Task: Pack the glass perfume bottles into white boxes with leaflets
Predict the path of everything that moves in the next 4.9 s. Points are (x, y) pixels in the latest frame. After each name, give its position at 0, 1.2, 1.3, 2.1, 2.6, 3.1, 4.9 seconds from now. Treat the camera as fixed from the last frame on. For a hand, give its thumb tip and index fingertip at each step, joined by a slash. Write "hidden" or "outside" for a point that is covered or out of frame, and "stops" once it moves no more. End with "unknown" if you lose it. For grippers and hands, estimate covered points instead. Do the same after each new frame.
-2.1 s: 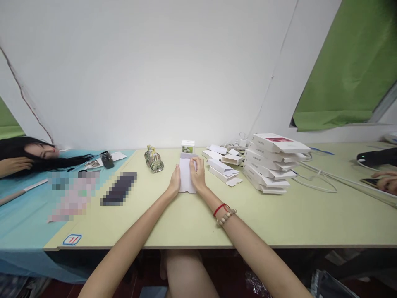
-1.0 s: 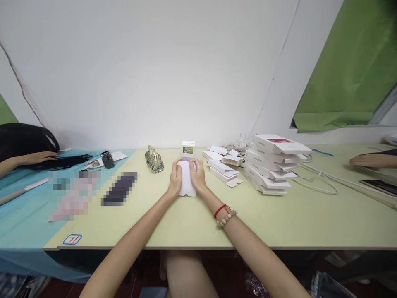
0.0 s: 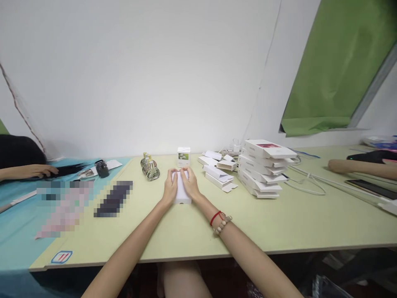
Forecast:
white cardboard insert: (182, 186) (183, 189) (183, 190) (184, 191) (185, 191) (182, 194) (167, 179)
white perfume box with red picture: (269, 148) (269, 148) (269, 148) (269, 148) (269, 148) (269, 148) (185, 183)
left hand: (178, 174)/(179, 171) (172, 174)/(175, 175) (172, 175)/(175, 175) (178, 175)/(180, 174) (178, 175)/(179, 172) (180, 178)/(180, 179) (168, 174)/(171, 176)
right hand: (184, 171)/(182, 171) (184, 175)/(184, 174) (182, 178)/(183, 175) (187, 172)/(185, 174) (187, 171)/(184, 173) (184, 175)/(185, 182) (180, 186)/(185, 174)

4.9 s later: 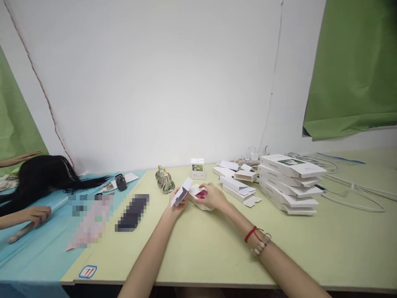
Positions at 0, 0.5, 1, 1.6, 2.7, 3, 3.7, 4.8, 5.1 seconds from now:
white cardboard insert: (182, 193) (194, 195) (211, 176) (215, 180) (212, 176) (212, 170) (206, 172) (208, 169) (208, 169)
white perfume box with red picture: (201, 196) (200, 206) (201, 201) (203, 201) (196, 194) (197, 199) (203, 209) (201, 199) (200, 198)
right hand: (196, 200)/(200, 187) (192, 206)/(195, 178) (205, 184)/(210, 178) (224, 177)/(218, 180) (222, 174)/(215, 175) (219, 171)/(215, 171) (210, 176)/(212, 172) (215, 173)/(220, 164) (214, 174)/(221, 162)

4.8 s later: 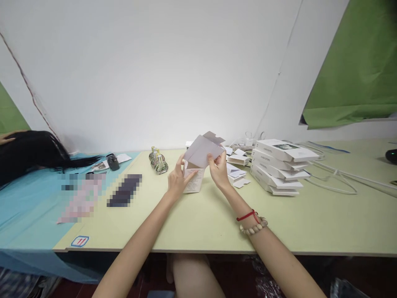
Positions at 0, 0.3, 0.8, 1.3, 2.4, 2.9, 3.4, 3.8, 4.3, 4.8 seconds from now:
white cardboard insert: (203, 151) (203, 151) (205, 158) (200, 164) (192, 164) hidden hidden hidden hidden hidden
white perfume box with red picture: (194, 180) (193, 179) (191, 178) (194, 181) (193, 176) (186, 178) (184, 175) (192, 171) stops
round greenish glass perfume bottle: (161, 166) (161, 166) (161, 166) (161, 166) (161, 166) (161, 166) (161, 166) (160, 164) (172, 168) (172, 168)
left hand: (195, 172)/(182, 155) (195, 172)/(182, 154) (196, 172)/(191, 162) (199, 176)/(190, 163) (189, 170)/(190, 172) (178, 163)/(185, 168) (175, 162)/(178, 166) (167, 168)/(161, 161) (168, 169)/(160, 163) (160, 169)/(153, 165)
right hand: (210, 155)/(215, 145) (208, 156)/(217, 144) (208, 156)/(232, 142) (197, 164)/(205, 152) (196, 165)/(205, 153) (193, 169)/(190, 165) (198, 164)/(193, 163) (190, 179)/(193, 167) stops

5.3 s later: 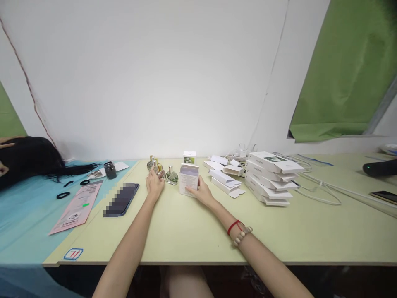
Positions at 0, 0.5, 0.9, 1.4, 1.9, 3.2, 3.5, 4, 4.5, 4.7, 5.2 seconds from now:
white perfume box with red picture: (189, 180) (187, 182) (184, 186) (180, 189) (179, 188) (184, 189) stops
pink glass perfume bottle with gold top: (159, 172) (164, 171) (181, 175) (181, 175) (176, 177) hidden hidden hidden hidden hidden hidden
left hand: (160, 179)/(155, 168) (167, 166)/(164, 165) (185, 174)/(181, 171) (184, 173)/(181, 165) (177, 173)/(179, 172) (173, 175)/(181, 178) (176, 176)/(175, 172) (178, 179)/(179, 173) (179, 178)/(180, 178) (179, 178)/(180, 180) (180, 178)/(179, 176)
right hand: (188, 189)/(192, 179) (188, 185)/(191, 177) (183, 190)/(184, 177) (180, 193)/(180, 177) (180, 193)/(181, 180) (181, 188)/(182, 182) (182, 187)/(185, 179) (184, 186)/(187, 173) (185, 185)/(189, 177) (187, 183)/(192, 174) (187, 182)/(192, 168)

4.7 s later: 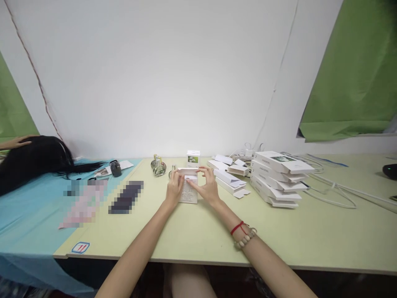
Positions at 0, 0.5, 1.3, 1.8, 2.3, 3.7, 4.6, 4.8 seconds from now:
left hand: (183, 177)/(184, 179) (184, 177)/(182, 175) (189, 180)/(187, 178) (191, 183)/(189, 178) (193, 184)/(188, 179) stops

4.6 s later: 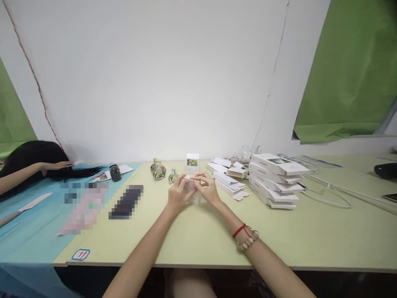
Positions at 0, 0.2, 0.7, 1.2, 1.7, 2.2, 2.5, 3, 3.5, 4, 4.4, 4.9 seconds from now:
white perfume box with red picture: (192, 190) (193, 190) (192, 192) (192, 192) (188, 189) (190, 185) (192, 181) (193, 171) (191, 168) stops
left hand: (194, 189)/(190, 183) (194, 189)/(189, 180) (198, 192)/(189, 178) (197, 191)/(193, 178) (187, 184)/(189, 175) (188, 184)/(189, 178) (187, 185)/(183, 174) (183, 183)/(180, 175) (187, 183)/(184, 174) (181, 181)/(166, 173) (183, 179)/(172, 174) (178, 179)/(171, 175)
right hand: (195, 182)/(190, 179) (195, 182)/(190, 180) (197, 182)/(191, 179) (192, 184)/(188, 178) (188, 191)/(195, 172) (190, 195)/(194, 175) (195, 191)/(197, 179) (197, 180)/(200, 174) (188, 179)/(198, 168) (186, 178)/(197, 168) (188, 176)/(196, 171) (192, 174)/(201, 168)

